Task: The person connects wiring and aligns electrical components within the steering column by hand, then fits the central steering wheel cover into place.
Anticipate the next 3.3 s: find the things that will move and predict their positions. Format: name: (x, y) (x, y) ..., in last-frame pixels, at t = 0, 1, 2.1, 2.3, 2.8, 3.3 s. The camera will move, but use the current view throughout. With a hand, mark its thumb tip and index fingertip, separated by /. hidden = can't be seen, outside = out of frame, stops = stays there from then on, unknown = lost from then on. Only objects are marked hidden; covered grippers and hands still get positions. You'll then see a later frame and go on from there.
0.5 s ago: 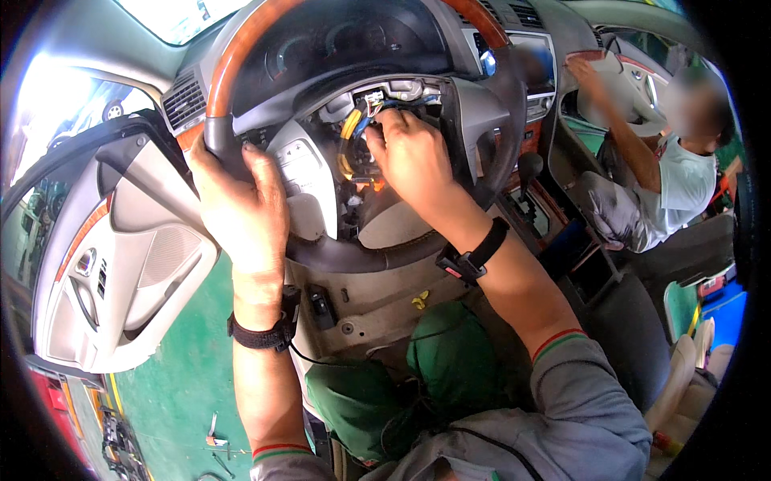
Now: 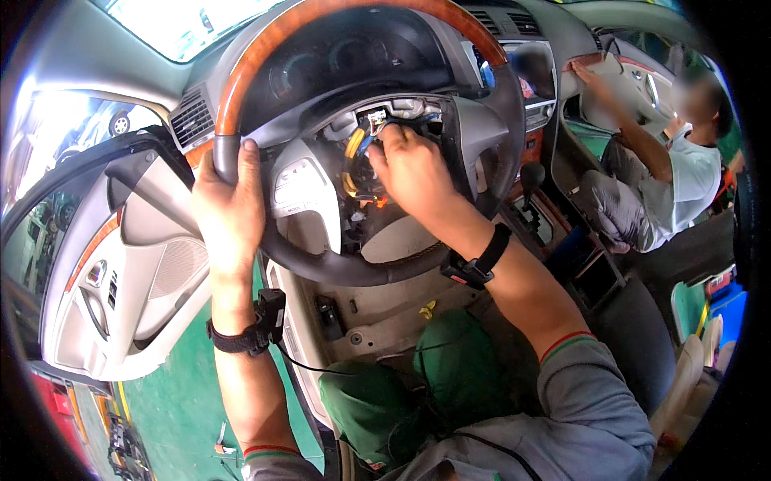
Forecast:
left hand: (250, 143)/(241, 158) (255, 138)/(243, 154) (257, 146)/(247, 150) (258, 160)/(248, 180) (257, 138)/(244, 154) (257, 160)/(246, 175)
right hand: (369, 150)/(388, 143) (374, 149)/(385, 140) (480, 90)/(486, 98) (473, 71)/(480, 75) (483, 93)/(490, 99) (474, 77)/(483, 82)

